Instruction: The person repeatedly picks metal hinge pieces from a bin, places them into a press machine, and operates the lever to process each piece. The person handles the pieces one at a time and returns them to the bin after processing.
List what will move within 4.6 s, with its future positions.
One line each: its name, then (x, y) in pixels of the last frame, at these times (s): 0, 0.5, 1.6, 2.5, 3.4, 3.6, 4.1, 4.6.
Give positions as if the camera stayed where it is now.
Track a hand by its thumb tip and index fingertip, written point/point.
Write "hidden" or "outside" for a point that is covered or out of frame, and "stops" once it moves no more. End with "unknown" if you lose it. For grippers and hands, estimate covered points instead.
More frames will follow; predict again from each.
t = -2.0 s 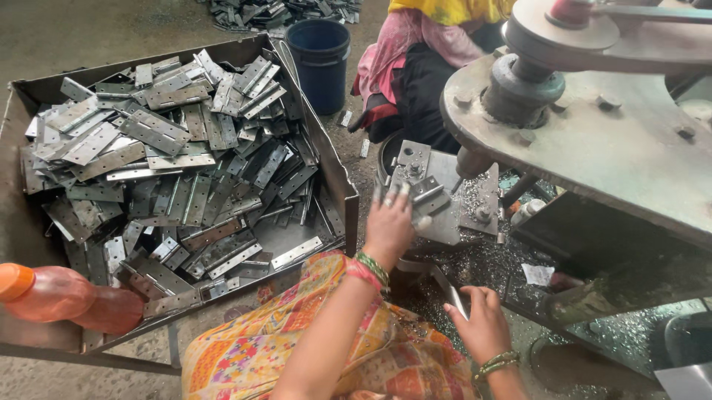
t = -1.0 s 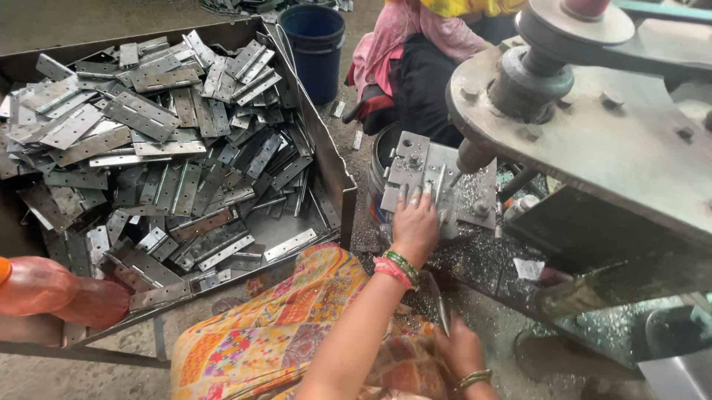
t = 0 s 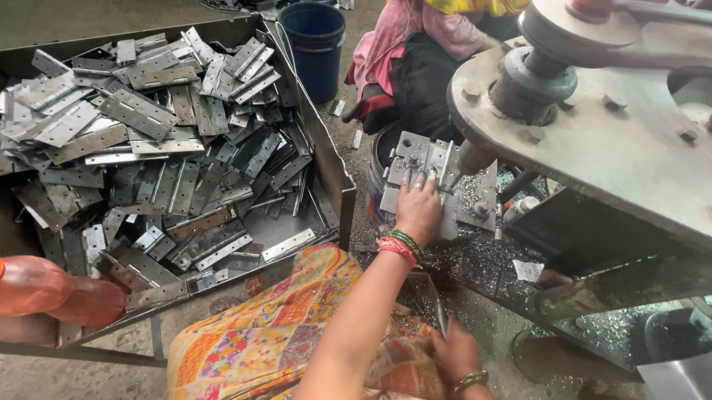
bent metal machine lever: (436, 300) (447, 276) (436, 276) (437, 296) (441, 282) (439, 289) (438, 296) (437, 299)
steel hinge: (445, 164) (441, 167) (441, 167) (441, 167) (445, 142) hidden hidden hidden
steel hinge: hidden hidden (366, 192) (440, 204) (440, 183) (438, 179) (442, 186) (445, 179)
left hand: (433, 198)/(431, 184) (344, 219)/(337, 206) (365, 218)/(364, 205) (434, 230)/(430, 214) (433, 210)/(431, 200) (432, 211)/(429, 201) (431, 222)/(430, 212) (436, 216)/(435, 207)
right hand: (428, 326)/(448, 316) (459, 296)/(477, 279) (446, 295)/(460, 283) (431, 321)/(452, 316) (435, 312)/(461, 305) (429, 320)/(452, 314) (429, 324)/(450, 310) (430, 327)/(449, 321)

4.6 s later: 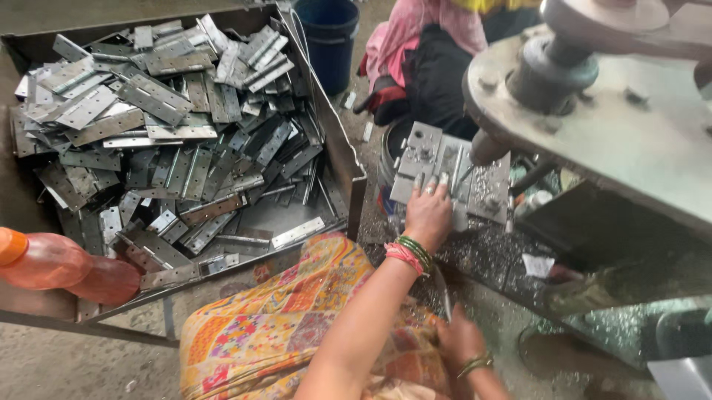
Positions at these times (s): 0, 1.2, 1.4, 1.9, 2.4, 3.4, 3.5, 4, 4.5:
bent metal machine lever: (444, 291) (449, 271) (442, 292) (450, 268) (448, 265) (443, 283) (447, 278) stops
steel hinge: (456, 170) (455, 157) (457, 155) (449, 188) (455, 191) (448, 196) (449, 199) (451, 195) (451, 183)
left hand: (446, 207)/(445, 199) (445, 189)/(443, 181) (446, 186)/(444, 179) (442, 232)/(440, 219) (463, 206)/(461, 202) (445, 224)/(440, 206) (444, 225)/(440, 207) (441, 220)/(441, 208) (445, 207)/(443, 193)
right hand: (436, 318)/(455, 313) (443, 303)/(467, 303) (437, 313)/(452, 310) (456, 282)/(475, 272) (458, 279)/(480, 268) (438, 312)/(461, 304) (441, 305)/(465, 296) stops

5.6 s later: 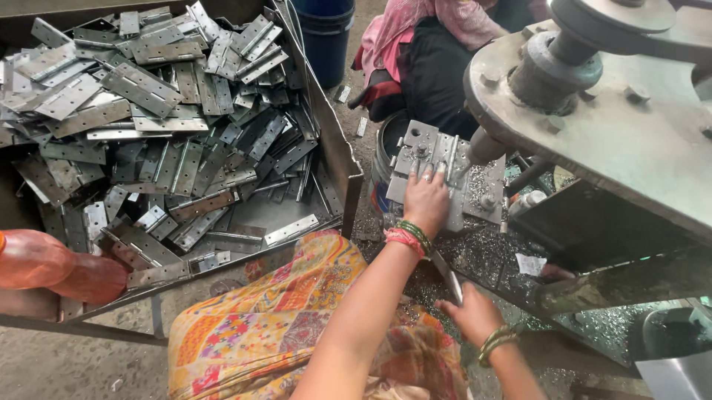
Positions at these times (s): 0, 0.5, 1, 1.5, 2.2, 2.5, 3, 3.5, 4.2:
bent metal machine lever: (446, 273) (452, 268) (452, 267) (449, 268) (444, 271) (442, 272) (447, 274) (437, 292) (443, 275)
steel hinge: (452, 159) (448, 155) (448, 155) (448, 155) (448, 155) (448, 155) (448, 155) (451, 151) (450, 138)
steel hinge: hidden hidden hidden (238, 203) (407, 181) (421, 188) (439, 209) (445, 197) (444, 180)
left hand: (443, 197)/(442, 186) (395, 210)/(388, 199) (219, 182)/(193, 156) (241, 208)/(242, 202) (414, 186)/(422, 169) (415, 213)/(408, 169) (448, 238)/(432, 212) (444, 226)/(435, 209) (435, 210)/(434, 196)
right hand: (441, 309)/(463, 310) (451, 305)/(468, 299) (450, 299)/(471, 297) unknown

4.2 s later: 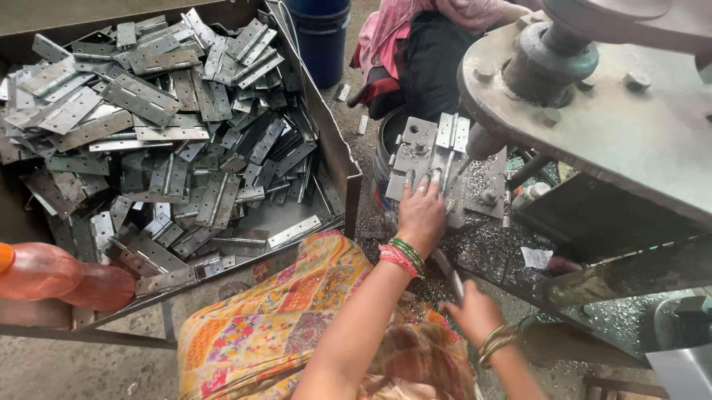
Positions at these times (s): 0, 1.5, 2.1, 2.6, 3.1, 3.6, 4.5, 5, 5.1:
bent metal machine lever: (448, 271) (444, 267) (449, 276) (451, 277) (442, 290) (440, 294) (445, 280) (444, 283) (437, 291)
steel hinge: (447, 176) (447, 174) (452, 178) (445, 204) (447, 189) (447, 181) (449, 159) stops
left hand: (438, 206)/(438, 192) (439, 216)/(437, 210) (459, 194)/(456, 191) (441, 233)/(430, 208) (447, 212)/(439, 199) (439, 206)/(438, 195) (443, 197)/(442, 191) stops
right hand: (444, 307)/(466, 297) (454, 291)/(474, 281) (472, 281)/(496, 270) (465, 284)/(487, 271) (437, 314)/(461, 298) (438, 318)/(456, 310) (441, 313)/(464, 305) (437, 312)/(460, 306) (432, 320)/(454, 311)

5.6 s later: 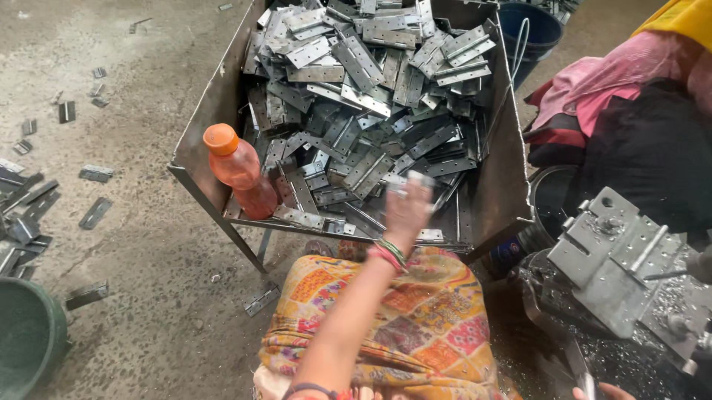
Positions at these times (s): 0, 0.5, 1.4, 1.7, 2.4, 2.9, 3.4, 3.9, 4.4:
bent metal machine lever: (567, 342) (570, 343) (571, 349) (554, 367) (560, 357) (559, 357) (555, 365) (583, 362) (586, 366)
steel hinge: (647, 249) (647, 249) (647, 249) (672, 227) hidden hidden hidden hidden hidden
steel hinge: (368, 173) (406, 171) (619, 268) (618, 265) (625, 256) (635, 246) (639, 238) (617, 311) (578, 235)
left hand: (429, 206)/(425, 185) (399, 190)/(400, 181) (593, 295)/(596, 280) (593, 284)/(600, 265) (602, 285)/(607, 269) (605, 280)/(609, 265) (611, 270)/(609, 262) (610, 323)/(612, 313) (591, 267)/(593, 243)
right hand: (575, 357)/(605, 365) (572, 376)/(599, 369) (546, 370)/(584, 374) (536, 391)/(561, 389) (538, 387)/(572, 391) (535, 381)/(570, 387) (534, 384)/(561, 391) (615, 375)/(647, 377) (607, 375)/(634, 375)

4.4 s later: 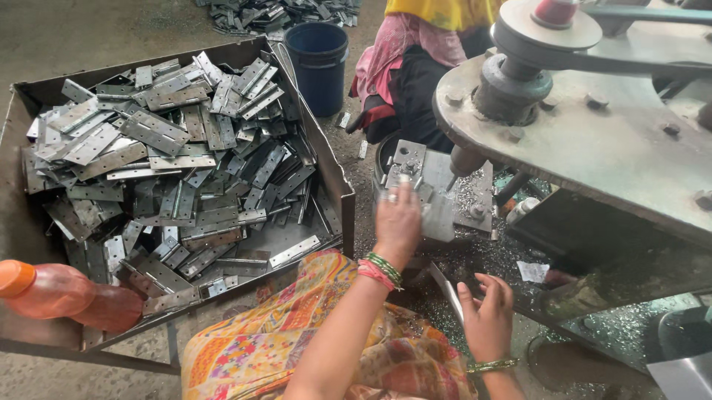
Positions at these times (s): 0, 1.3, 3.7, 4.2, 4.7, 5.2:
bent metal machine lever: (447, 289) (443, 286) (457, 276) (465, 281) (447, 283) (448, 284)
steel hinge: (409, 191) (442, 188) (445, 168) stops
steel hinge: hidden hidden (235, 242) (255, 231) (290, 191) (437, 217)
left hand: (420, 212)/(413, 193) (435, 213)/(434, 200) (262, 251)/(256, 226) (249, 225)/(250, 224) (283, 202)/(283, 188) (443, 250)/(430, 222)
right hand: (461, 287)/(478, 276) (438, 319)/(463, 311) (477, 304)/(491, 295) (482, 307)/(494, 301) (451, 307)/(465, 295) (436, 314)/(464, 301)

